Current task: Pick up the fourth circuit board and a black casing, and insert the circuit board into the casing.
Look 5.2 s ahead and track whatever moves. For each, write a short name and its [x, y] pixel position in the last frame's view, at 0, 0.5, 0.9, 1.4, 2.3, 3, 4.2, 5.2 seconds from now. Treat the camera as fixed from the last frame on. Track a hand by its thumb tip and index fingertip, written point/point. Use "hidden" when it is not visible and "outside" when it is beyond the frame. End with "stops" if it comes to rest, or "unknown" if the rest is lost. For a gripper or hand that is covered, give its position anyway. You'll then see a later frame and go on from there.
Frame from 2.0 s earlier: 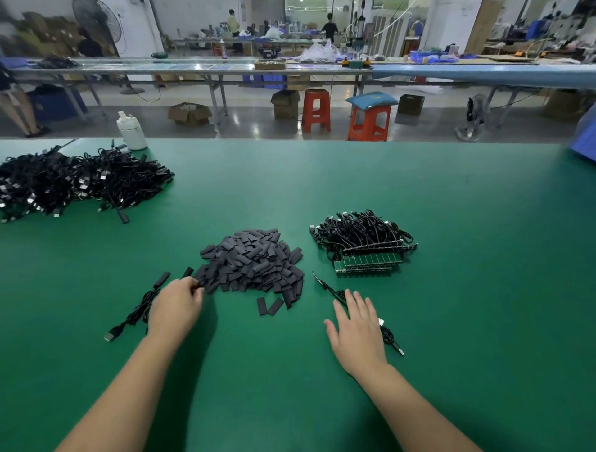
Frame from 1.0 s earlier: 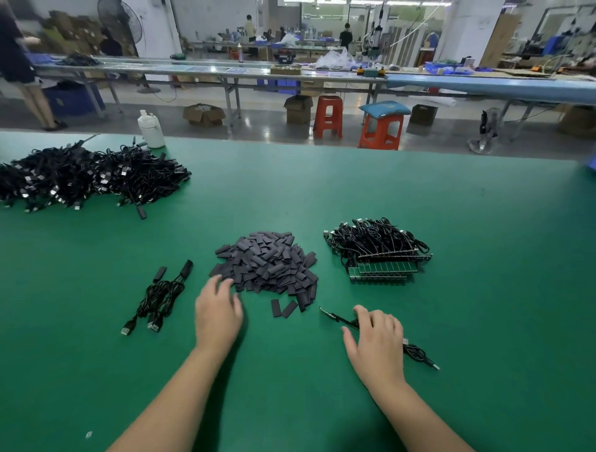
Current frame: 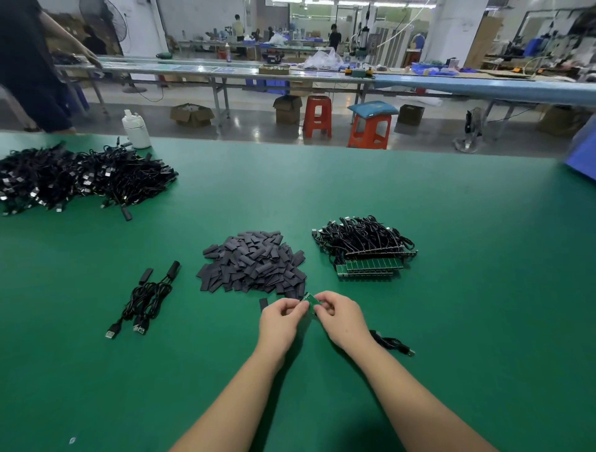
black USB cable with circuit board: [371, 336] [369, 338] [367, 340] [366, 341] [358, 340] [353, 337] [368, 360] [361, 361]
black USB cable with circuit board: [357, 326] [359, 328] [358, 330] [359, 332] [371, 306] [368, 314] stops
small black casing: [264, 304] [264, 304] [264, 304] [264, 304] [264, 304] [264, 304] [265, 306] [277, 319]
left hand: [305, 304]/[305, 309] [306, 311]/[307, 321] [306, 310]/[304, 324] [304, 313]/[305, 323] [301, 313]/[302, 325] [286, 306]/[288, 314] [260, 306]/[271, 299] [277, 317]/[283, 314]
right hand: [316, 306]/[313, 299] [314, 310]/[308, 308] [312, 310]/[308, 309] [313, 309]/[309, 308] [352, 283]/[346, 266] [313, 315]/[315, 324] [310, 318]/[305, 329] [309, 324]/[301, 329]

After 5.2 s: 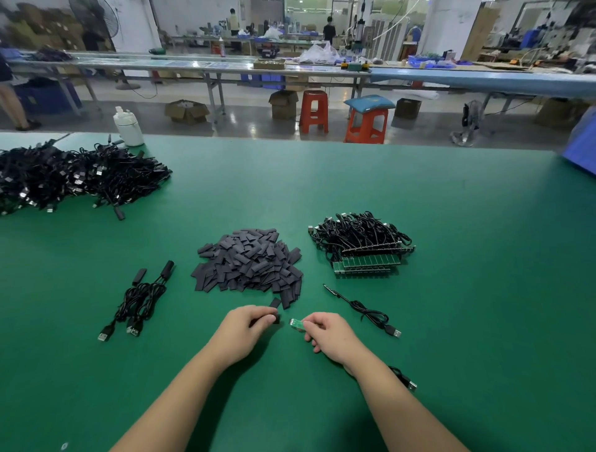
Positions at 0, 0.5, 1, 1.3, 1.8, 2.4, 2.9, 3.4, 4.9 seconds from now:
black USB cable with circuit board: [359, 359] [360, 360] [352, 354] [348, 347] [345, 340] [346, 345] [342, 344] stops
small black casing: [273, 319] [287, 339] [290, 331] [290, 324] [278, 313] [287, 321] [283, 321] [285, 321] [297, 326]
left hand: [273, 317]/[279, 313] [286, 342]/[284, 328] [285, 332]/[288, 329] [294, 327]/[295, 317] [282, 318]/[284, 310] [290, 328]/[292, 316] [289, 320]/[291, 312] [289, 322]/[291, 315] [300, 329]/[304, 322]
right hand: [305, 322]/[298, 328] [307, 322]/[299, 328] [307, 321]/[299, 325] [299, 323]/[301, 318] [308, 311]/[307, 325] [305, 316]/[301, 320] [300, 325]/[291, 317] [301, 321]/[297, 321] [306, 325]/[299, 328]

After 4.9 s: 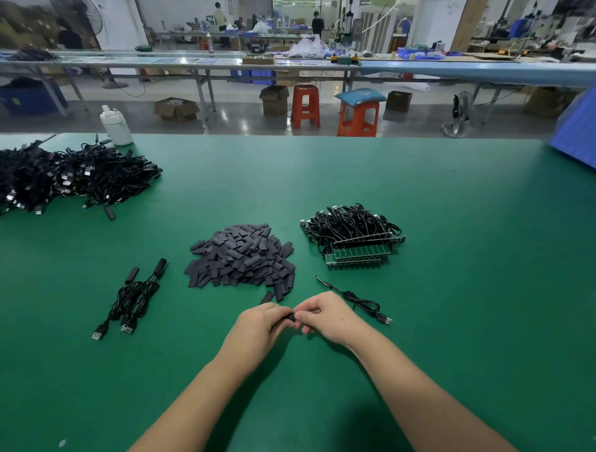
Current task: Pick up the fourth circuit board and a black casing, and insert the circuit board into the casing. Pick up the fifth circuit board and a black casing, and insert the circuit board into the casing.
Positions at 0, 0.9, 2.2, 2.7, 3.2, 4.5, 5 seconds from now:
black USB cable with circuit board: [331, 336] [326, 335] [150, 299] [145, 303] [149, 307] stops
black USB cable with circuit board: [358, 301] [358, 301] [355, 312] [353, 314] [346, 321] [340, 317] [341, 322]
small black casing: [290, 317] [293, 315] [171, 260] stops
small black casing: [267, 297] [267, 297] [267, 297] [267, 297] [265, 299] [263, 310] [280, 312]
left hand: [292, 320]/[297, 313] [292, 316]/[297, 305] [160, 299]/[145, 285] [140, 312]/[148, 303] [272, 299]/[258, 299] [265, 311]/[267, 304] [281, 315]/[283, 304]
right hand: [298, 316]/[292, 319] [303, 311]/[290, 303] [320, 309]/[325, 297] [320, 304]/[319, 309] [312, 308]/[306, 320] [304, 307]/[302, 304] [308, 307]/[300, 308]

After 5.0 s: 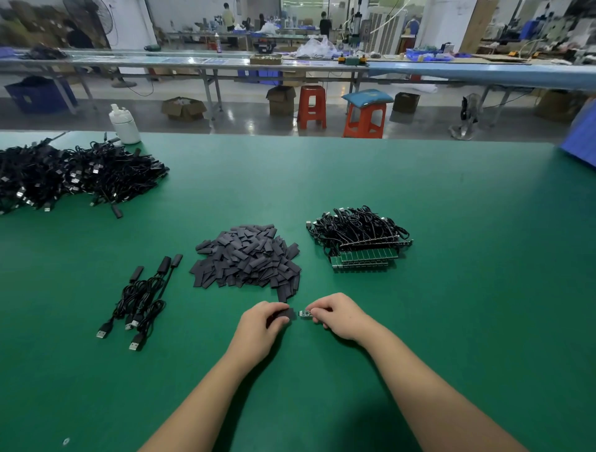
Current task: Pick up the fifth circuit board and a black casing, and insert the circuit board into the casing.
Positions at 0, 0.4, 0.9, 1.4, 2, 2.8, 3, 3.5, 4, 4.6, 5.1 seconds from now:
small black casing: [286, 315] [291, 317] [293, 318] [294, 317] [297, 317] [305, 316] [307, 316] [312, 316] [313, 317] hidden hidden
left hand: [286, 317]/[288, 306] [291, 319]/[294, 311] [294, 320]/[296, 311] [294, 314]/[297, 307] [298, 317]/[301, 308] [309, 317]/[309, 313] [310, 317]/[311, 312] [314, 315]/[315, 309] [314, 317]/[321, 308] [308, 320]/[314, 309] [316, 318]/[323, 299]
right hand: [313, 310]/[305, 311] [313, 315]/[305, 314] [314, 315]/[307, 312] [314, 315]/[307, 313] [314, 316]/[307, 314] [314, 317]/[309, 312] [314, 317]/[307, 313] [319, 316]/[309, 307] [320, 317]/[310, 309] [325, 315]/[308, 310] [328, 312]/[312, 306]

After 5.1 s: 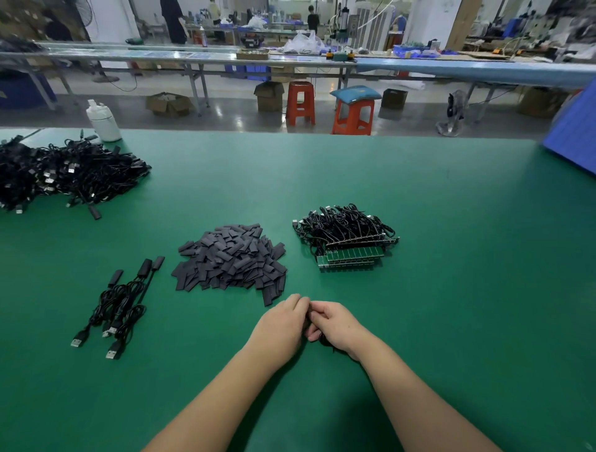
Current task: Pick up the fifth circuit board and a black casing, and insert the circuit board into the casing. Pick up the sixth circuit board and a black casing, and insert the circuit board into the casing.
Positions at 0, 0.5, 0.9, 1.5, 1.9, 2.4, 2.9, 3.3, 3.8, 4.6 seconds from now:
black USB cable with cased end: [128, 297] [128, 297] [128, 297] [126, 291] [101, 289] [91, 297] stops
bundle of black cased USB cables: [102, 308] [102, 308] [102, 308] [104, 294] [83, 293] [71, 303] stops
black USB cable with circuit board: [134, 313] [134, 313] [134, 313] [137, 302] [105, 301] [94, 307] stops
black USB cable with circuit board: [329, 337] [295, 298] [167, 305] [142, 301] [110, 299] [102, 303] stops
small black casing: [157, 263] [157, 263] [157, 263] [157, 261] [135, 261] [125, 259] stops
small black casing: hidden [297, 253] [176, 272] [158, 274] [133, 274] [125, 271] stops
green circuit board strip with cables: hidden hidden hidden hidden hidden [344, 235] [342, 234] [339, 201] [348, 149] [362, 300]
black USB cable with circuit board: hidden hidden hidden hidden hidden hidden hidden hidden [319, 158] [333, 312]
left hand: [301, 319]/[308, 299] [300, 314]/[306, 314] [188, 287]/[186, 295] [155, 300]/[111, 290] [114, 298]/[85, 297] [239, 282]/[218, 263] [257, 297]/[237, 276] [258, 296]/[238, 277] [257, 296]/[238, 278] [252, 298]/[241, 284]
right hand: [314, 313]/[298, 307] [297, 267]/[290, 260] [330, 305]/[336, 289] [334, 312]/[339, 295] [334, 310]/[339, 294] [332, 308]/[337, 296] [355, 238]/[344, 231] [352, 182]/[353, 193] [360, 120]/[362, 126] [347, 257]/[359, 265]

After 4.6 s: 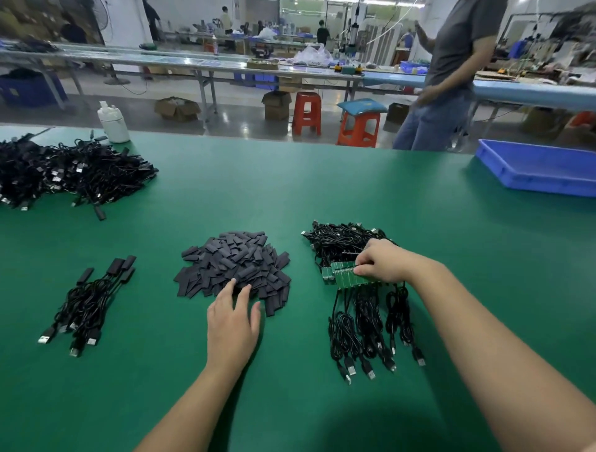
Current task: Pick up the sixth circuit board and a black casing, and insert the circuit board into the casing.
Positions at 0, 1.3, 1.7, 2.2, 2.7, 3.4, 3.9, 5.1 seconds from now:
black USB cable with circuit board: [337, 326] [334, 331] [335, 329] [304, 337] [319, 360] [321, 366] [321, 367] [326, 370]
small black casing: hidden hidden hidden hidden [273, 311] [263, 306] [271, 320] [261, 330]
left hand: [255, 308]/[244, 293] [337, 276]/[335, 289] [333, 271]/[335, 283] [308, 283]/[294, 293] [287, 297]/[282, 310] [269, 310]/[256, 310] [264, 324]/[267, 321] [260, 329]/[265, 320]
right hand: [353, 270]/[366, 279] [337, 266]/[336, 268] [336, 262]/[335, 265] [345, 256]/[342, 253] [290, 307]/[280, 318] [295, 318]/[286, 321] [294, 321]/[285, 322] [289, 331]/[283, 328]

